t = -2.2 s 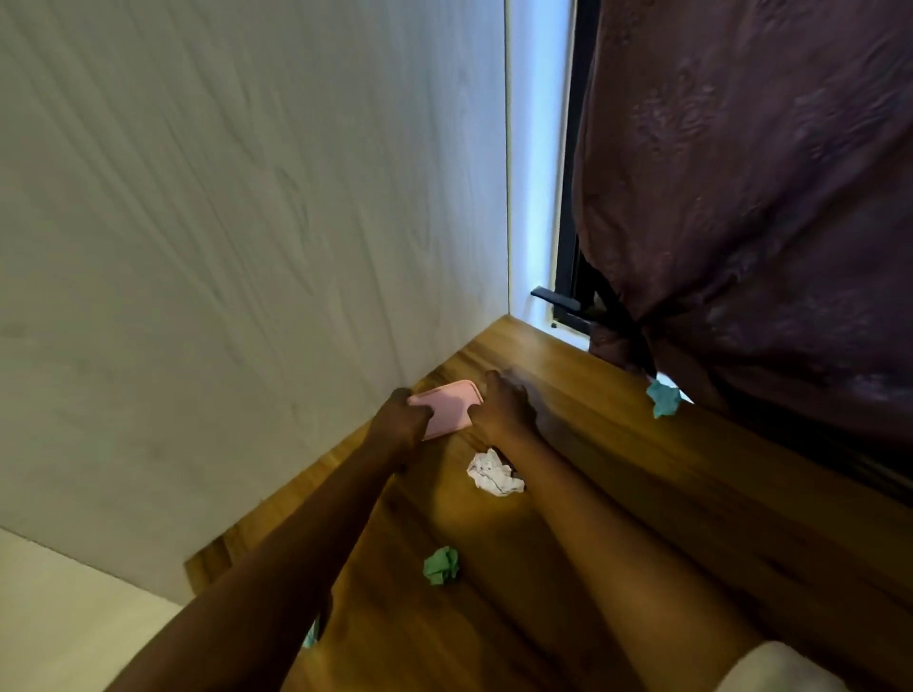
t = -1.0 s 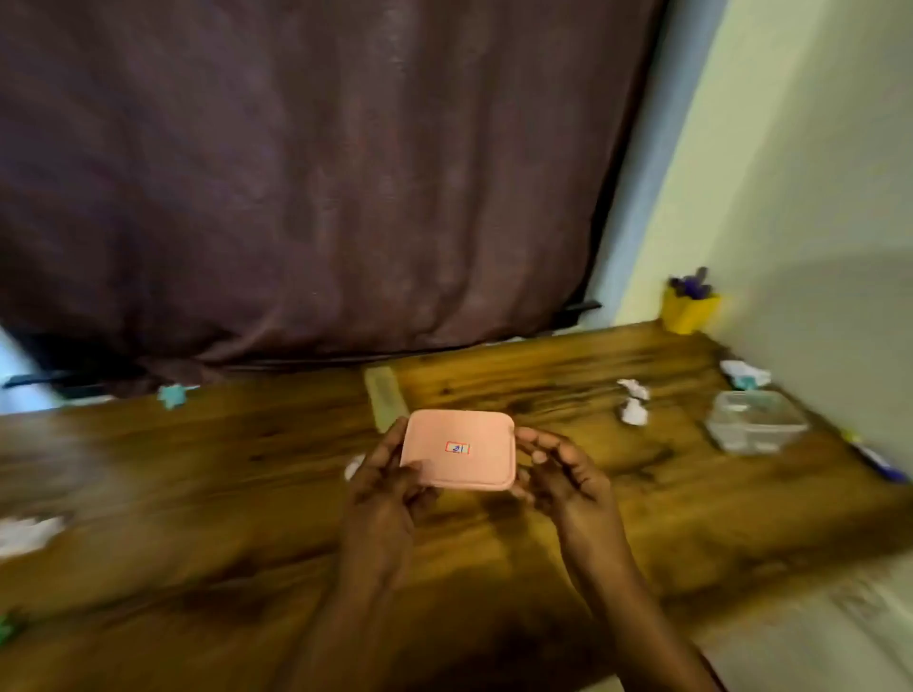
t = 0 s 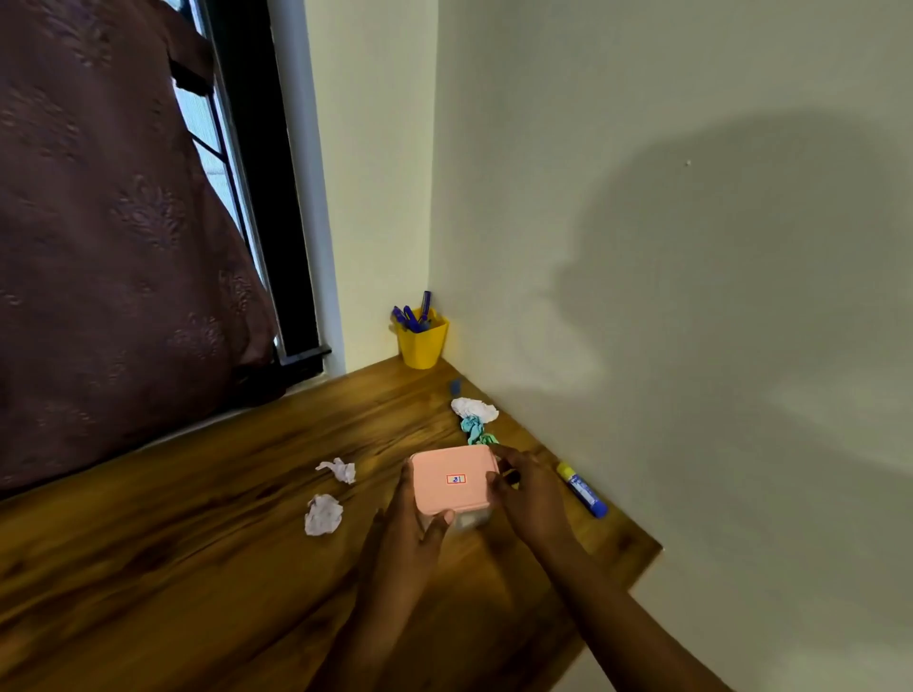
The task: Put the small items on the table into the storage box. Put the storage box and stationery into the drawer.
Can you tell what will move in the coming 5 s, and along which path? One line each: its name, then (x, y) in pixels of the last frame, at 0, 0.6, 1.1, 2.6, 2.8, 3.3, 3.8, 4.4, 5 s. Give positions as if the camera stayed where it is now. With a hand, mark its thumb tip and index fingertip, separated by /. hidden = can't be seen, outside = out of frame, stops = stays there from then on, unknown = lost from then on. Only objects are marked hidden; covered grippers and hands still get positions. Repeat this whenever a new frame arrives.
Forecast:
pink box lid: (455, 479) (453, 473) (458, 471) (380, 625) outside outside hidden hidden hidden
clear plastic storage box: (465, 517) (458, 511) (460, 507) (393, 675) outside outside hidden hidden hidden
left hand: (451, 509)/(408, 452) (427, 470)/(411, 447) (427, 407)/(400, 378) (336, 637)/(307, 624) outside unknown
right hand: (491, 470)/(496, 439) (481, 459)/(483, 439) (488, 386)/(494, 367) (411, 585)/(398, 577) outside/(303, 687) outside unknown

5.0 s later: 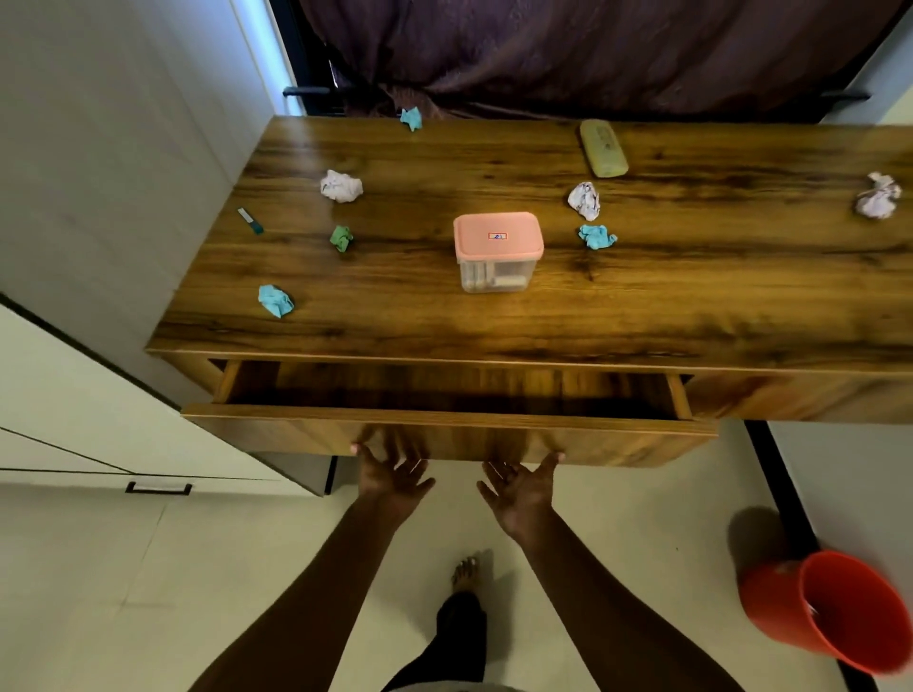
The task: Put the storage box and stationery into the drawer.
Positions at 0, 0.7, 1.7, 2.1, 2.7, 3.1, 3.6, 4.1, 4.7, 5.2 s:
pink box lid: (498, 235) (498, 235) (498, 238) (516, 290) (622, 529) (676, 533) stops
clear plastic storage box: (496, 274) (496, 274) (495, 276) (511, 336) (608, 565) hidden hidden hidden hidden hidden
wooden desk drawer: (449, 417) (447, 441) (451, 478) stops
pale green case: (603, 148) (603, 148) (603, 148) (603, 148) (603, 148) (603, 148) (603, 148) (603, 148) (605, 145) (646, 177)
left hand: (361, 439)/(406, 440) (450, 530)/(415, 471) (447, 258)/(444, 261) (469, 293)/(479, 286) (596, 529)/(575, 491) (537, 543)/(511, 533) (533, 552)/(512, 542) (575, 189)/(576, 174) (602, 122)/(589, 117) (606, 155)/(606, 130)
right hand: (550, 448)/(500, 454) (501, 534)/(512, 472) (522, 232)/(539, 221) (537, 293)/(554, 261) (642, 526)/(653, 469) (570, 535)/(553, 483) (608, 550)/(575, 493) (638, 227)/(644, 216) (602, 170)/(624, 148) (660, 234)/(688, 185)

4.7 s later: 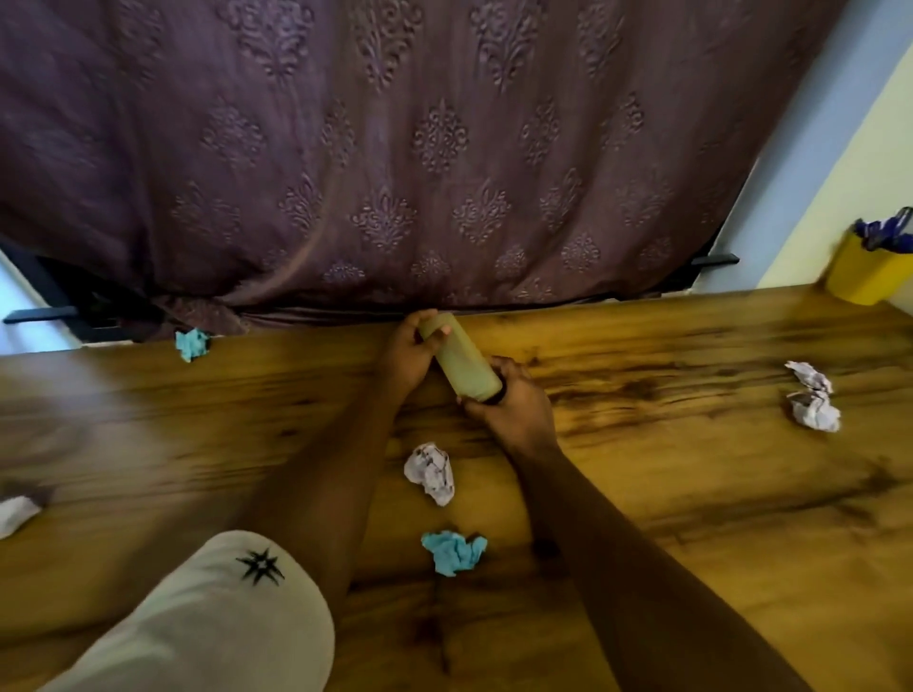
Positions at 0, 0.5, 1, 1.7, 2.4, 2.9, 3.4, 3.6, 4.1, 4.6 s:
pale green case: (461, 357) (488, 517) outside outside outside stops
left hand: (450, 328)/(437, 318) (402, 490)/(398, 437) outside outside outside outside outside outside outside outside
right hand: (458, 398)/(485, 361) (539, 635)/(568, 526) outside outside outside outside outside outside outside outside

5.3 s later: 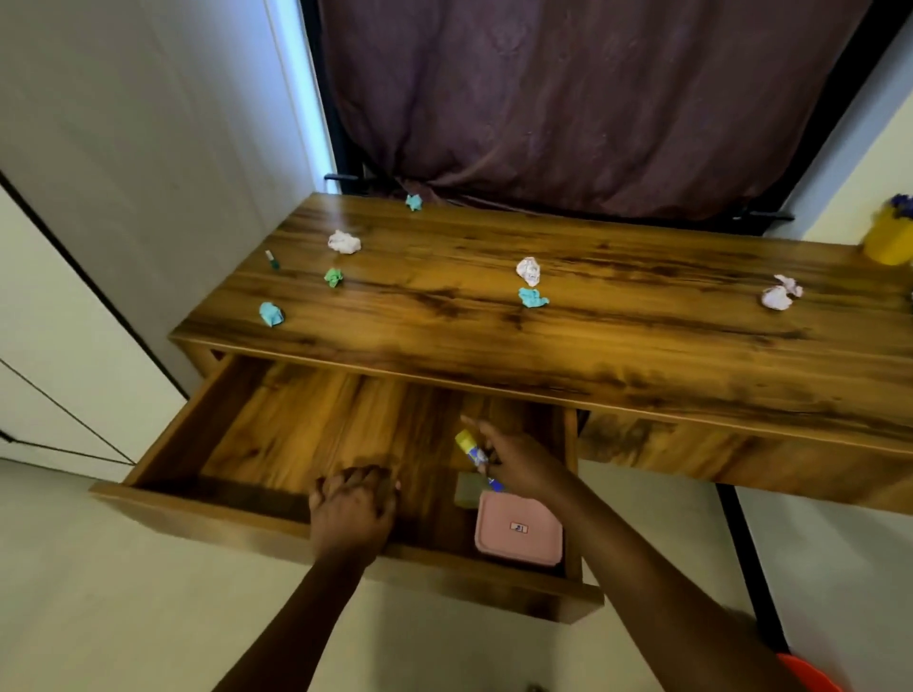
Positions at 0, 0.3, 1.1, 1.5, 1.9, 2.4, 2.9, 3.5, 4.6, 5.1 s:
blue and yellow glue stick: (478, 458) (436, 503) (444, 543) stops
left hand: (395, 483)/(385, 469) (380, 492)/(373, 483) (378, 515)/(375, 508) (379, 512)/(378, 508) (435, 494)/(437, 480) (703, 445)/(703, 441) (834, 393)/(818, 379) (626, 343)/(633, 330) (243, 292)/(241, 278) (245, 289)/(246, 284)
right hand: (479, 465)/(462, 412) (440, 505)/(408, 468) (460, 493)/(433, 492) (444, 493)/(414, 490) (532, 510)/(518, 497) (769, 481)/(759, 472) (905, 405)/(902, 385) (672, 357)/(657, 348) (270, 265)/(280, 254) (276, 265)/(283, 263)

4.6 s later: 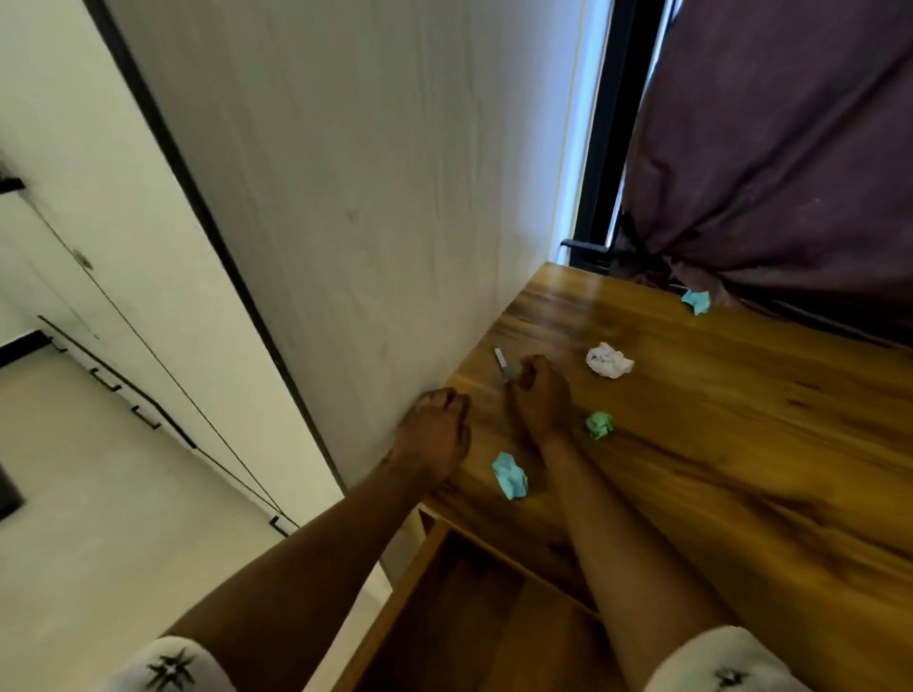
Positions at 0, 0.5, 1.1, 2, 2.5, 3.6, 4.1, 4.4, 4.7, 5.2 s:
small white and green tube: (504, 364) (507, 370) outside outside outside hidden hidden hidden hidden hidden
left hand: (469, 420)/(465, 392) (471, 414)/(467, 397) outside outside outside unknown
right hand: (507, 382)/(520, 364) (514, 384)/(522, 380) outside outside outside unknown

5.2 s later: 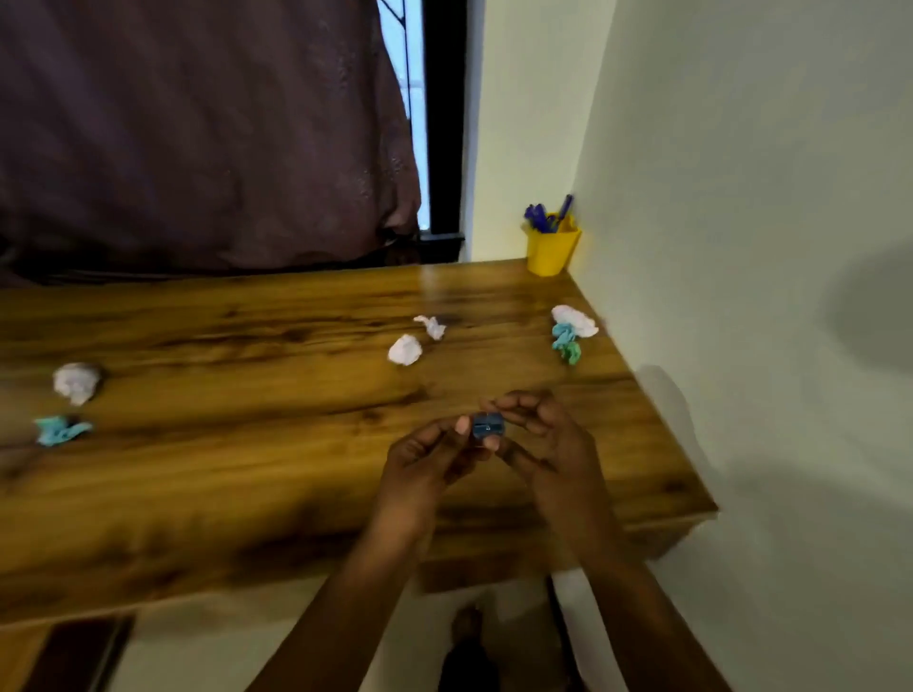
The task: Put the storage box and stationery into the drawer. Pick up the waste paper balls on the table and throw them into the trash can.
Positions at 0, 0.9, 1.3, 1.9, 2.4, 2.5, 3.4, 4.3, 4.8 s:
wooden desk drawer: (57, 659) (57, 659) (57, 659) (57, 659) (57, 659) (57, 659) outside (69, 591) (67, 607)
small blue sharpener: (486, 425) outside outside hidden hidden hidden hidden hidden hidden

